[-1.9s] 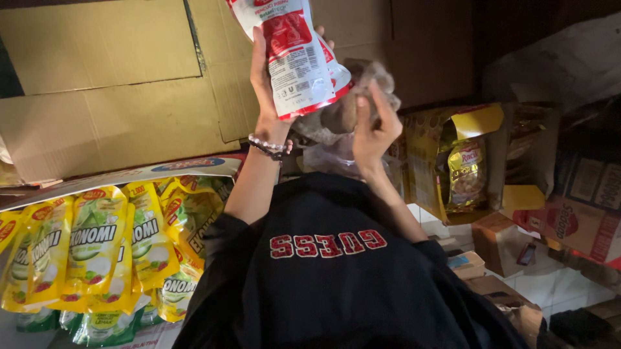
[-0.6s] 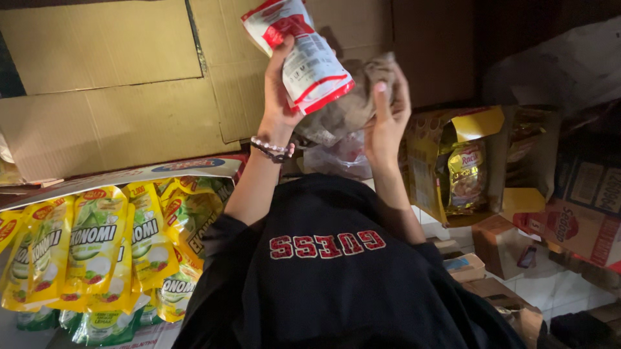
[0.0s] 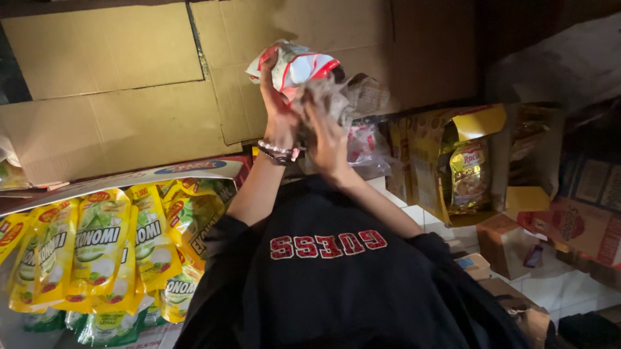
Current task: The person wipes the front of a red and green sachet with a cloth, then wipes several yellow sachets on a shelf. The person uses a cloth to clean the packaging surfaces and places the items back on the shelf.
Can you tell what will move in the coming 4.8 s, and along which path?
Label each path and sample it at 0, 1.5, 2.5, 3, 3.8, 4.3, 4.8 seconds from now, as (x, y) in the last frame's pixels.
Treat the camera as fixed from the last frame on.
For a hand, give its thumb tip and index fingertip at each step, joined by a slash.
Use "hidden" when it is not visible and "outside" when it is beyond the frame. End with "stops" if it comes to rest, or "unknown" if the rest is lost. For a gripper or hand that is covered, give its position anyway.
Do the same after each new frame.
red, green and white Lifebuoy sachet bundle: (293, 68) (342, 69) (355, 81) (328, 72) (306, 56) (307, 67) (297, 58)
beige checked cloth: (328, 105) (359, 104) (369, 53) (356, 44) (333, 88) (356, 102) (350, 104)
left hand: (272, 57)/(283, 46) (345, 105)/(325, 45) (351, 119)/(348, 58) (336, 88)/(338, 68) (294, 50)/(333, 51) (294, 47)/(317, 48) (302, 57)/(316, 49)
right hand: (316, 126)/(312, 102) (366, 99)/(366, 80) (400, 77)/(384, 67) (365, 78)/(345, 58) (320, 122)/(318, 106) (356, 109)/(363, 101) (341, 116)/(346, 105)

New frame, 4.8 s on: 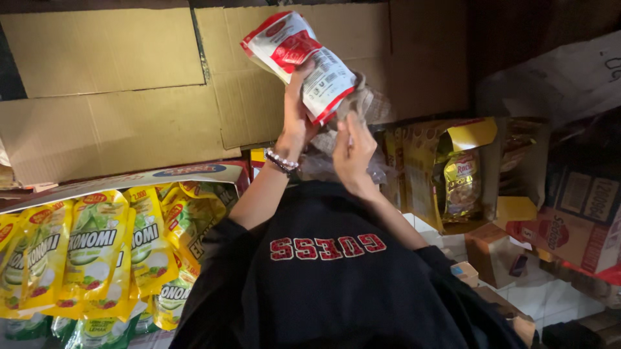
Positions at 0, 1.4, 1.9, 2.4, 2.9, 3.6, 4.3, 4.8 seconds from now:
red, green and white Lifebuoy sachet bundle: (301, 66) (287, 68) (293, 76) (289, 72) (282, 59) (358, 95) (349, 61) (379, 70)
beige checked cloth: (351, 111) (324, 125) (339, 102) (325, 110) (348, 103) (369, 61) (333, 115) (319, 114)
left hand: (306, 65)/(319, 58) (277, 67)/(297, 54) (268, 64)/(289, 50) (270, 65)/(288, 53) (305, 76)/(290, 62) (353, 114)/(343, 62) (348, 100)/(322, 40) (344, 84)/(340, 75)
right hand: (342, 123)/(347, 113) (316, 146)/(308, 126) (348, 114)/(350, 97) (320, 131)/(308, 112) (375, 96)/(374, 82) (393, 75)/(384, 61) (339, 89)/(338, 67) (403, 67)/(378, 58)

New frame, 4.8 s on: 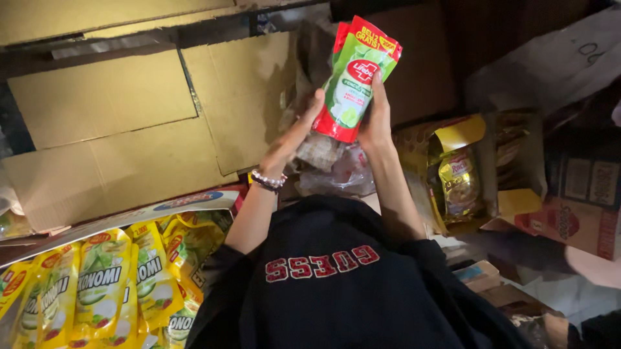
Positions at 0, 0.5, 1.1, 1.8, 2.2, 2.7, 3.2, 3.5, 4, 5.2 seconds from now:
red, green and white Lifebuoy sachet bundle: (355, 80) (347, 69) (362, 43) outside outside outside outside stops
beige checked cloth: (310, 126) (310, 130) (325, 93) (325, 93) (325, 93) (325, 93) (325, 93) (325, 93) (322, 80) (313, 61)
left hand: (323, 96)/(321, 88) (335, 108)/(331, 90) (346, 86)/(337, 57) outside outside outside outside outside outside (283, 122)/(281, 89)
right hand: (380, 74)/(356, 68) (351, 89)/(355, 69) (347, 90)/(365, 47) outside outside outside outside outside (302, 104)/(305, 80) (296, 113)/(302, 85)

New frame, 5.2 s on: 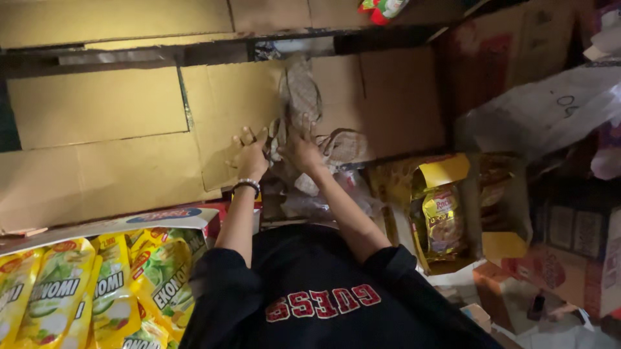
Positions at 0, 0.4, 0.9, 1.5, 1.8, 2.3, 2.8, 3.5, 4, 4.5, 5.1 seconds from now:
beige checked cloth: (298, 107) (300, 112) (300, 111) (288, 115) (283, 115) (286, 133) (275, 136) (210, 172) (148, 196) (110, 223) (48, 273)
yellow Ekonomi sachet: (167, 283) (167, 283) (167, 283) (167, 283) (167, 283) (167, 283) (167, 283) (167, 283) (167, 283) (163, 288) (114, 325)
yellow Ekonomi sachet: hidden hidden hidden hidden hidden hidden hidden hidden hidden (150, 278) (36, 332)
left hand: (265, 161)/(266, 130) (264, 158)/(268, 130) (271, 164)/(270, 131) (270, 144)/(273, 132) (278, 155)/(275, 145) (294, 210)/(291, 191) (233, 217)/(221, 199) (219, 234)/(210, 219) (96, 313)/(96, 305) (136, 271)/(137, 274) outside
right hand: (278, 153)/(286, 127) (280, 154)/(293, 127) (282, 155)/(293, 125) (285, 156)/(285, 132) (284, 154)/(283, 133) (287, 161)/(290, 141) (280, 164)/(278, 144) (238, 159)/(236, 158) (182, 175)/(178, 155) (166, 204)/(162, 196) (134, 247)/(130, 214)

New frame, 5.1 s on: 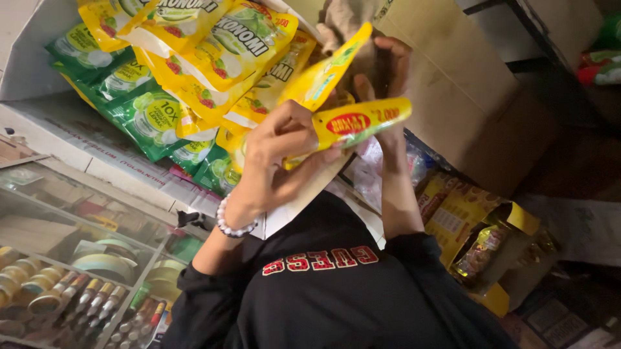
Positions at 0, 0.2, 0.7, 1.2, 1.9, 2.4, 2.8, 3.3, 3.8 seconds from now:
yellow Ekonomi sachet: (349, 126) (366, 149) (284, 113) (222, 147) (229, 171) (232, 176) (241, 165) (267, 143) (264, 159)
yellow Ekonomi sachet: (323, 76) (340, 63) (342, 78) (319, 102) (270, 152) (222, 137) (227, 118) (231, 85) (272, 86)
yellow Ekonomi sachet: (337, 114) (337, 114) (337, 114) (337, 114) (337, 114) (337, 114) (340, 112) (344, 116) (321, 101)
left hand: (334, 152)/(312, 153) (344, 178)/(323, 171) (254, 107)/(255, 105) (192, 82)/(222, 99) (211, 144)/(206, 143) (209, 154)/(210, 158) (216, 140)/(217, 147) (229, 106)/(233, 111) (269, 114)/(270, 97)
right hand: (357, 76)/(376, 45) (332, 91)/(352, 40) (335, 99)/(338, 72) (330, 123)/(318, 99) (260, 182)/(250, 153) (280, 160)/(283, 107) (348, 87)/(349, 86) (362, 128)/(376, 131) (307, 129)/(316, 127)

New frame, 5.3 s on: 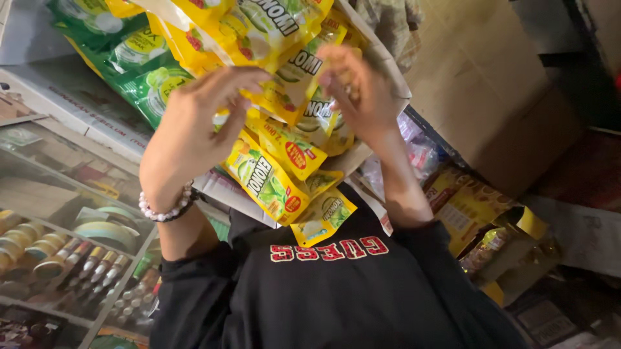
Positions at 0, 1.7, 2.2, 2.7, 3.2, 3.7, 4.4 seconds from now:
yellow Ekonomi sachet: hidden hidden hidden outside (326, 13) (376, 52) outside
yellow Ekonomi sachet: (267, 19) (264, 32) (263, 33) (275, 19) (256, 10) (235, 2) outside
right hand: (316, 84)/(321, 57) (304, 17)/(312, 8) (302, 22)/(307, 11) (309, 20)/outside (307, 50)/outside (381, 75)/(406, 44) outside

